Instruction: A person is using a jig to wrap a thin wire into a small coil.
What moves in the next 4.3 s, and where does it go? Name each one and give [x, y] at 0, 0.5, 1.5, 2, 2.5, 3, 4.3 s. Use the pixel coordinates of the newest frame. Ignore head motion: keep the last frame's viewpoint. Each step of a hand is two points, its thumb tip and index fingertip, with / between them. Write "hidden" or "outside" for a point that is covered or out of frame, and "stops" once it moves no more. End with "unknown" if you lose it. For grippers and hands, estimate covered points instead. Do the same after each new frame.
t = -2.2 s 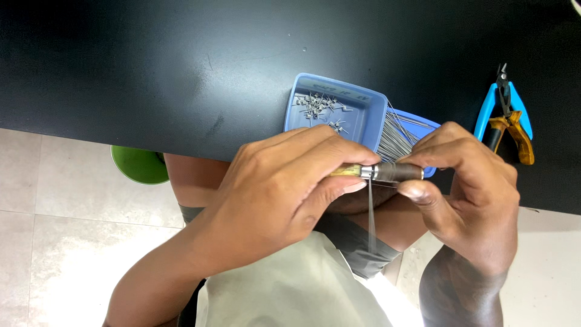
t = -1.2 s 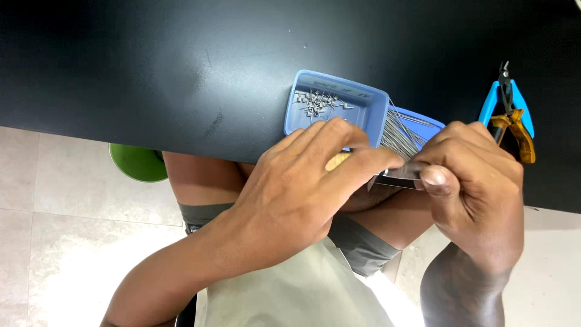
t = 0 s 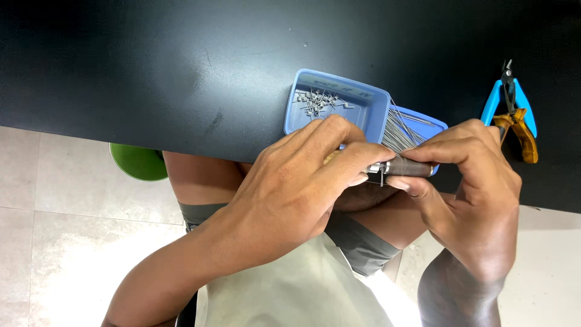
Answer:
yellow-handled coiling mandrel: [365, 168] [330, 149] [333, 202] [340, 206] [334, 216] [342, 222] [341, 177]
dark cylindrical winding cap: [409, 167] [415, 173] [476, 142] [478, 136] [449, 158] [425, 157] [402, 179]
thin metal wire: [382, 174] [366, 159] hidden hidden hidden hidden hidden
thin metal wire: hidden hidden hidden [418, 139] [400, 220] [395, 203] [362, 146]
left hand: [354, 162]/[386, 157] [362, 140]/[315, 131] [340, 194]/[343, 192] [346, 224]/[362, 208] [360, 225]/[368, 225] [360, 239]/[364, 230] [349, 184]/[371, 168]
right hand: [387, 179]/[414, 157] [405, 183]/[420, 161] [428, 147]/[434, 150] [429, 146]/[428, 146] [416, 210]/[409, 211] [387, 212]/[391, 218] [397, 199]/[439, 173]

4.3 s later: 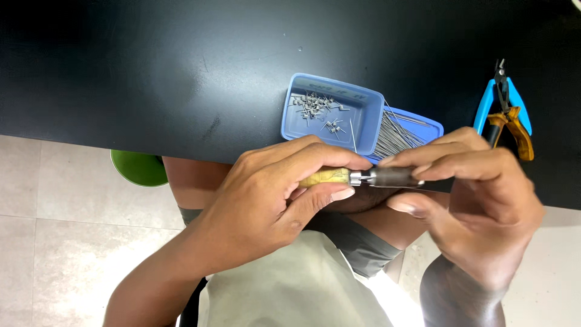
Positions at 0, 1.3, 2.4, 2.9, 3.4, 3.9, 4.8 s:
yellow-handled coiling mandrel: [334, 176] [332, 162] [363, 170] [359, 170] [321, 153] [296, 159] [332, 219]
dark cylindrical winding cap: [395, 177] [401, 169] [407, 169] [407, 169] [417, 174] hidden hidden
thin metal wire: [354, 145] [379, 198] [382, 170] [382, 175] [354, 160] hidden hidden
left hand: [342, 184]/[364, 167] [340, 163]/[383, 158] [351, 162]/[378, 161] [355, 165]/[376, 160] [346, 129]/[309, 130] [309, 127]/[277, 138] [362, 232]/[367, 228]
right hand: [390, 197]/[430, 170] [409, 181]/[417, 172] [416, 174]/[419, 164] [390, 178]/[403, 162] [413, 182]/[429, 165] [402, 149]/[415, 144] [400, 211]/[396, 215]

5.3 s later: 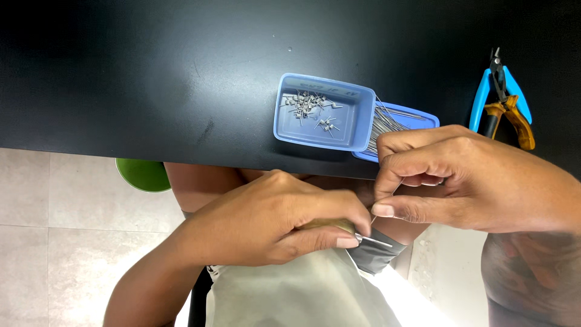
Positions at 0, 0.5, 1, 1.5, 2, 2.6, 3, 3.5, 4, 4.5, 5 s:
yellow-handled coiling mandrel: [336, 225] [343, 189] [309, 161] [324, 163] [337, 159] [309, 151] [311, 155] [312, 155] [320, 152] [235, 111] [294, 170]
dark cylindrical winding cap: [435, 183] [447, 87] [401, 151] [382, 156] [383, 154] [384, 154] [388, 158] [388, 159] [380, 162] [446, 139] [430, 140]
thin metal wire: [375, 218] [352, 163] [332, 108] [350, 200] [358, 157] [354, 178] [356, 172] [358, 168] [363, 161] hidden hidden
left hand: [351, 239]/[364, 232] [340, 201]/[361, 195] [323, 169]/[341, 159] [329, 168]/[342, 153] [325, 155]/[347, 147] [321, 149]/[358, 145] [319, 154]/[361, 149] [320, 154]/[362, 146] [343, 167]/[325, 139] [278, 86]/[242, 97] [314, 149]/[289, 156]
right hand: [377, 214]/[381, 217] [390, 158]/[403, 82] [392, 165]/[428, 145] [388, 168]/[399, 145] [392, 163]/[395, 151] [393, 166]/[401, 152] [400, 168]/[399, 160] [399, 177]/[395, 154] [381, 167]/[377, 178] [423, 132]/[418, 129] [401, 139]/[410, 140]

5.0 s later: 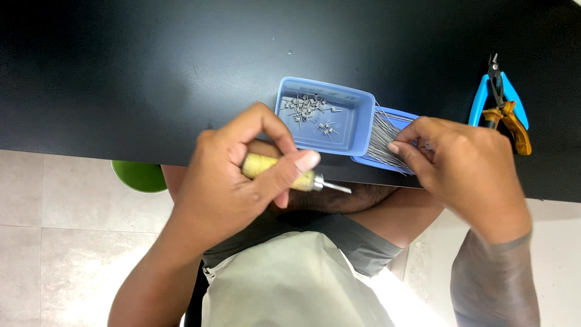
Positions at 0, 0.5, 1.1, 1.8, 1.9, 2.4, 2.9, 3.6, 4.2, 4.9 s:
yellow-handled coiling mandrel: [290, 175] [322, 209] [316, 230] [338, 248] [340, 247] [306, 177] [311, 177] [339, 176] [339, 175] [311, 163]
dark cylindrical winding cap: [427, 145] [472, 149] [419, 155] [416, 155] [422, 152] [404, 171] [375, 176] [381, 170] [385, 170] [385, 166]
thin metal wire: hidden [414, 170] [373, 224] [375, 226] [377, 224] [326, 124] [344, 177] [354, 173] [360, 174] [359, 182]
left hand: [311, 155]/[286, 162] [334, 223]/[349, 212] [344, 249]/[348, 237] [344, 260]/[366, 256] [346, 257]/[367, 253] [316, 181]/[335, 175] [321, 184]/[341, 169] [315, 165]/[344, 169] [327, 168]/[349, 165] [323, 161]/[358, 156]
right hand: [398, 144]/[407, 144] [420, 168]/[426, 173] [386, 216]/[380, 211] [388, 214]/[383, 215] [389, 212]/[381, 212] [384, 188]/[405, 151] [366, 196]/[407, 172] [392, 182]/[400, 170] [395, 176]/[395, 166] [391, 186]/[396, 158]

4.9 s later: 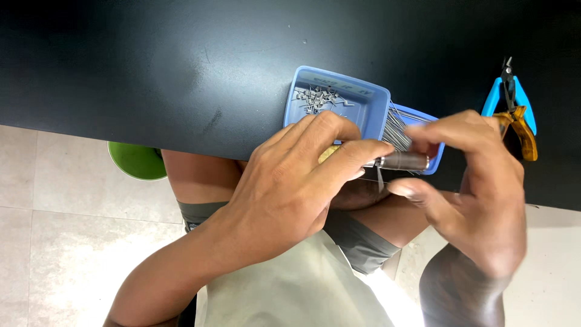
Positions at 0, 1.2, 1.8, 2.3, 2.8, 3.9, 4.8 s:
yellow-handled coiling mandrel: [332, 153] [325, 141] [308, 154] [345, 204] [339, 211] [336, 170] [351, 163]
dark cylindrical winding cap: [405, 161] [415, 163] [456, 159] [493, 156] hidden [421, 172] [404, 166]
thin metal wire: [379, 175] [358, 148] hidden hidden hidden hidden hidden
thin metal wire: hidden hidden hidden [432, 181] [394, 205] [368, 119] [379, 165]
left hand: [345, 151]/[383, 147] [348, 117]/[308, 122] [325, 127]/[298, 134] [358, 216]/[373, 210] [364, 225]/[368, 218] [345, 174]/[366, 169] [355, 166]/[367, 155]
right hand: [411, 181]/[416, 154] [410, 172]/[432, 154] [412, 142]/[420, 141] [439, 175]/[440, 177] [395, 202]/[400, 208] [407, 185]/[447, 160] [409, 176]/[430, 160]

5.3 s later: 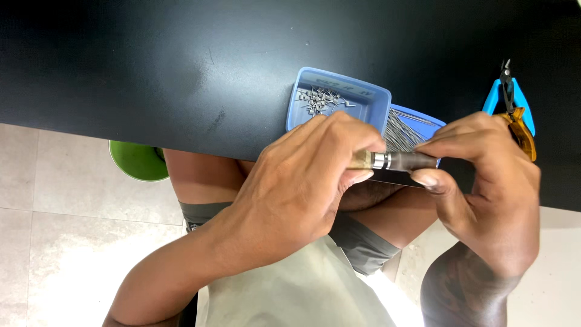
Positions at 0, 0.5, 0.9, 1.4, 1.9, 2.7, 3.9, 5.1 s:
yellow-handled coiling mandrel: [361, 160] [372, 164] [364, 161] [366, 162] [329, 138] [324, 179] [334, 217] [335, 174]
dark cylindrical winding cap: [412, 162] [413, 166] [413, 162] [414, 163] [422, 167] [474, 141] hidden [421, 175]
thin metal wire: [387, 161] [390, 164] [386, 161] [388, 167] [365, 148] hidden hidden hidden
thin metal wire: hidden hidden hidden hidden hidden hidden [391, 210] [365, 126]
left hand: [363, 160]/[380, 156] [351, 156]/[385, 155] [360, 156]/[383, 154] [361, 153]/[382, 153] [356, 125]/[315, 121] [341, 182]/[334, 168] [366, 229]/[364, 226] [349, 181]/[364, 174]
right hand: [419, 171]/[431, 154] [424, 174]/[425, 164] [419, 170]/[430, 157] [396, 173]/[415, 157] [416, 178]/[437, 159] [426, 143]/[433, 145] [393, 210]/[399, 216] [405, 190]/[441, 163]

